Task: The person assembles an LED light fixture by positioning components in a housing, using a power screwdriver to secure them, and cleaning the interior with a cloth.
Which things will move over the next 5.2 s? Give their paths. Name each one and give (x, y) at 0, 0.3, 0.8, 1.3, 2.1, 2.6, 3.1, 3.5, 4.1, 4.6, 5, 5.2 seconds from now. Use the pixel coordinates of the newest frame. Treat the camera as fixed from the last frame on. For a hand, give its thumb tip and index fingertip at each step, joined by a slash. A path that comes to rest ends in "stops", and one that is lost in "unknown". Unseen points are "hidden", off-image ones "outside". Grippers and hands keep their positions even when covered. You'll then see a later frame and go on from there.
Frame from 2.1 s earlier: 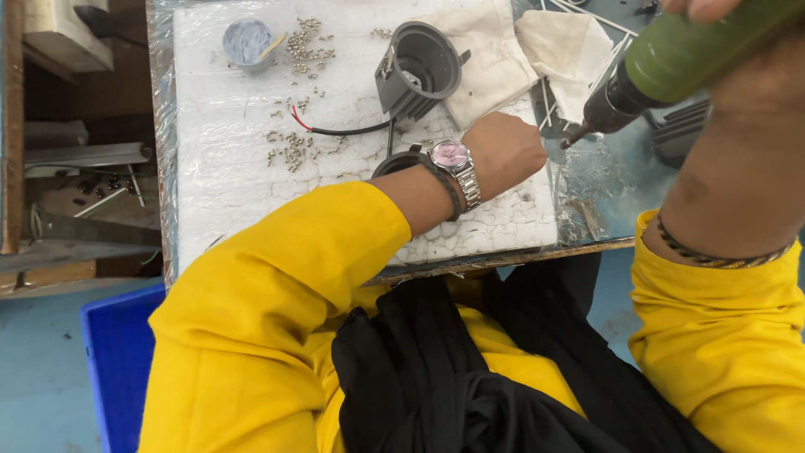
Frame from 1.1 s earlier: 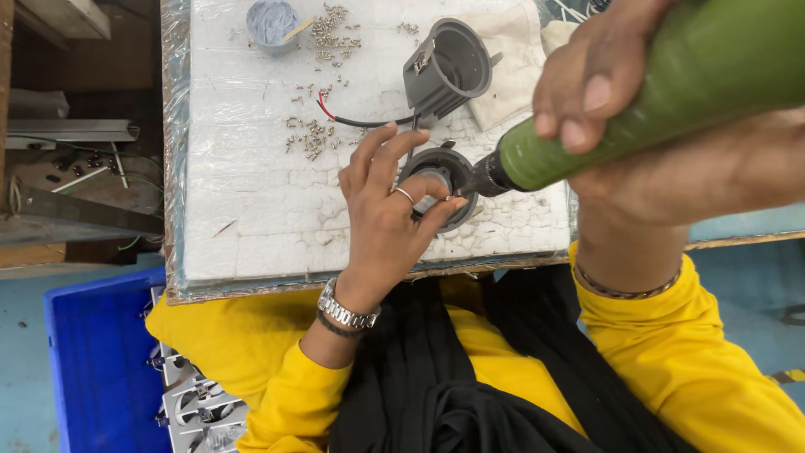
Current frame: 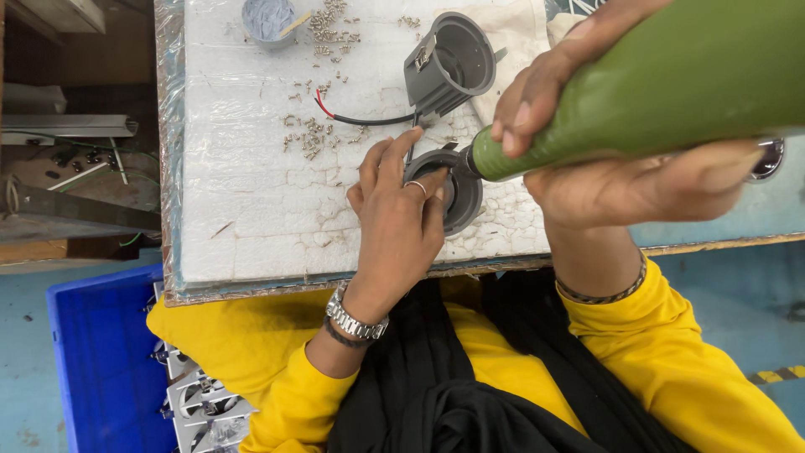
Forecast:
green power screwdriver: (648, 86) (646, 85) (644, 72) (628, 62) (649, 117) (645, 114) (637, 82) (631, 91) (646, 116) (636, 109) (635, 107) (650, 98)
left hand: (437, 200)/(445, 178) (438, 199)/(442, 178) (457, 226)/(439, 183) (440, 246)/(435, 186) (453, 221)/(433, 187) (456, 205)/(441, 201) (464, 264)/(436, 199) (454, 255)/(438, 197) (448, 197)/(443, 184) (450, 195)/(446, 181) (451, 197)/(439, 178) (453, 234)/(429, 193)
right hand: (749, 183)/(586, 47) (706, 190)/(572, 56) (675, 159)/(548, 50) (693, 142)/(553, 37) outside/(652, 47) outside/(649, 46) (801, 167)/(602, 35) (747, 209)/(603, 57) outside/(660, 41) outside/(624, 51) outside/(618, 47) outside/(613, 53)

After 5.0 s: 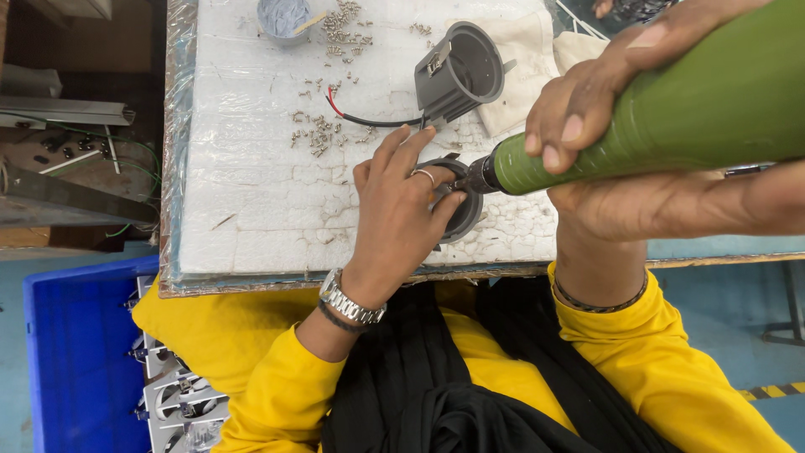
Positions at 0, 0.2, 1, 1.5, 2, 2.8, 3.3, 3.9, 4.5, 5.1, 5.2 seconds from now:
green power screwdriver: (654, 121) (670, 113) (655, 96) (655, 95) (664, 132) (626, 166) (627, 162) (629, 37) outside outside outside
left hand: (459, 200)/(448, 181) (461, 237)/(438, 194) (442, 240)/(445, 189) (442, 243)/(444, 188) (441, 243)/(447, 189) (440, 243)/(445, 184) (444, 244)/(447, 187) (358, 154)/(361, 143) (377, 138)/(351, 148) (429, 202)/(421, 189) (431, 204)/(423, 189)
right hand: outside/(641, 63) outside/(636, 69) (720, 194)/(602, 69) (708, 195)/(584, 74) outside/(669, 63) (792, 270)/(610, 134) outside/(621, 127) outside/(656, 9) outside outside outside

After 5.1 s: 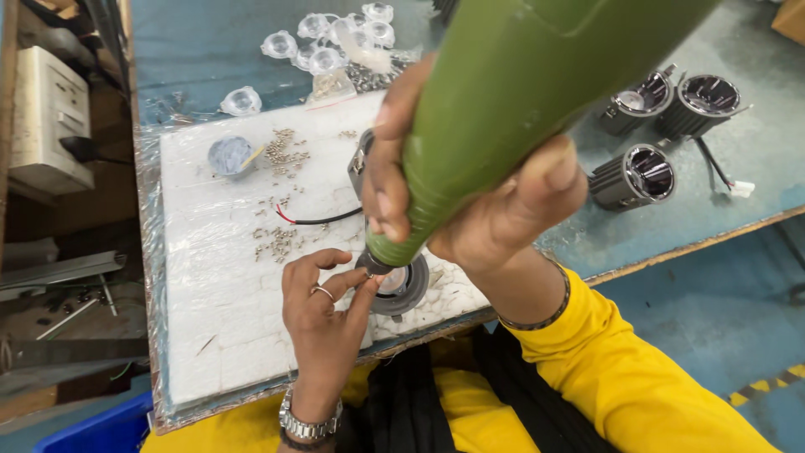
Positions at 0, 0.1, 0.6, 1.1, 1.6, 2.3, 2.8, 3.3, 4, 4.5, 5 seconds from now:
green power screwdriver: (497, 101) (510, 95) (532, 92) (510, 163) (480, 198) (422, 173) (416, 178) (434, 170) (484, 162) (497, 172) (511, 219)
gray ribbed LED housing with lens: (396, 282) (396, 282) (396, 282) (396, 282) (381, 282) (384, 275) (394, 271) (399, 272) (401, 268) (404, 269) (397, 260)
left hand: (375, 280)/(363, 271) (377, 282)/(364, 272) (379, 288)/(370, 276) (395, 296)/(376, 271) (399, 340)/(360, 267) (407, 328)/(351, 228) (410, 298)/(375, 230) (416, 299)/(374, 228) (420, 300)/(379, 230) (420, 303)/(387, 231) (429, 295)/(369, 228)
right hand: (577, 157)/(395, 134) (588, 162)/(403, 137) (615, 183)/(417, 153) (605, 227)/(452, 155) (543, 273)/(422, 194) (466, 240)/(367, 182) (426, 260)/(340, 211) (460, 249)/(360, 199) (545, 225)/(448, 160) (604, 209)/(460, 181) (646, 194)/(517, 158)

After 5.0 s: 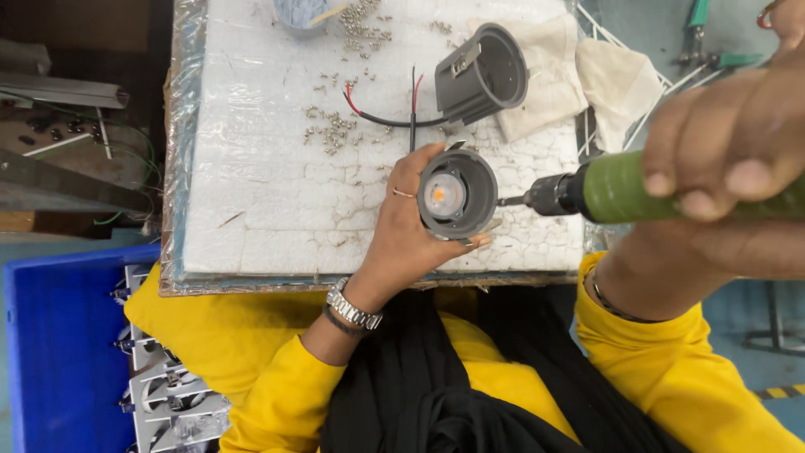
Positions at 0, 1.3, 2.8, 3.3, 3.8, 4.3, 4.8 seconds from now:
green power screwdriver: (660, 184) (653, 200) hidden hidden hidden hidden hidden
gray ribbed LED housing with lens: (455, 195) (460, 201) (448, 222) (446, 224) (448, 216) (450, 230) (679, 29)
left hand: (482, 242)/(441, 149) (474, 239)/(449, 156) (455, 258)/(458, 215) (454, 259)/(458, 219) (461, 253)/(458, 213) (469, 256)/(483, 261) (577, 228)/(639, 192)
right hand: outside/(721, 106) (791, 245)/(637, 162) unknown

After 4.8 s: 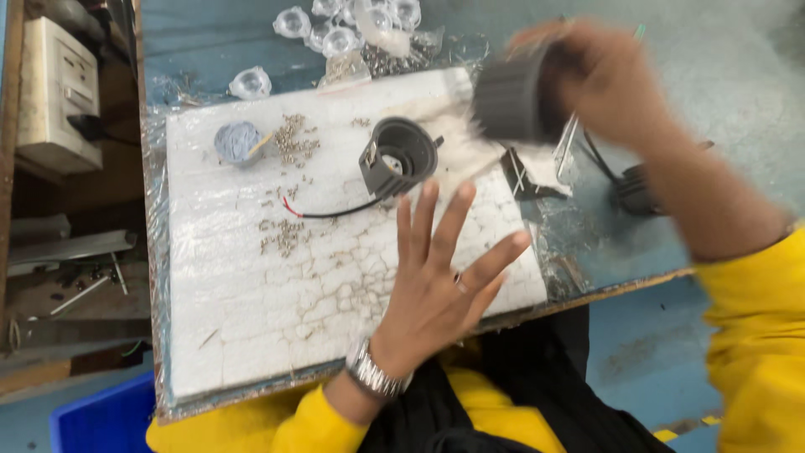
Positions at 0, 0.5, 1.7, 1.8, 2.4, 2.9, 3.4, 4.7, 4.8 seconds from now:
gray ribbed LED housing with lens: (526, 94) outside hidden hidden hidden hidden hidden hidden hidden
gray ribbed LED housing with bare LED: hidden hidden outside outside (431, 313) (406, 302) (395, 283) (410, 305) (415, 309)
small white cloth: (543, 166) (543, 166) (543, 166) (543, 166) (543, 166) (543, 166) (543, 166) (578, 253) (553, 248)
left hand: (503, 272)/(523, 237) (469, 306)/(453, 250) (463, 303)/(448, 264) (462, 304)/(449, 261) (454, 375)/(383, 263) (436, 339)/(378, 258) (424, 318)/(354, 242) (432, 345)/(383, 264) (435, 346)/(390, 267)
right hand: (548, 78)/(527, 49) outside outside outside (440, 349)/(516, 281) (448, 329)/(432, 252) (502, 83)/(512, 83) (571, 207)/(576, 212) (541, 220)/(538, 217)

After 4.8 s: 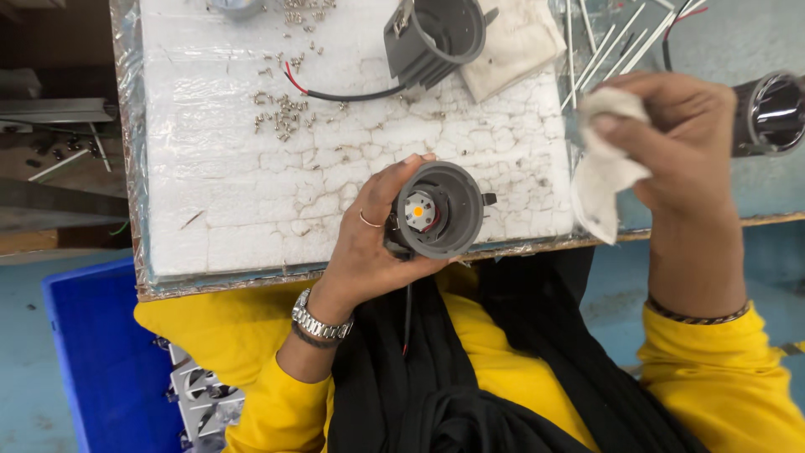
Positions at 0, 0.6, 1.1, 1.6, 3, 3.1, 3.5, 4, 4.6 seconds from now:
small white cloth: (606, 161) (477, 185) (512, 172) hidden (450, 257) (453, 257) (456, 256) (594, 180) (559, 247)
left hand: (452, 254)/(415, 157) (453, 254)/(429, 159) (459, 247)/(431, 171) (461, 252)/(434, 180) (453, 260)/(454, 183) (452, 260)/(455, 185) (451, 262)/(452, 190) (452, 260)/(444, 186) (456, 256)/(446, 181)
right hand: (601, 125)/(600, 118) (467, 258)/(443, 216) (478, 226)/(466, 206) (470, 249)/(470, 239) (469, 249)/(460, 240) (468, 250)/(459, 244) (469, 246)/(455, 239) (560, 192)/(559, 166) (537, 204)/(519, 204)

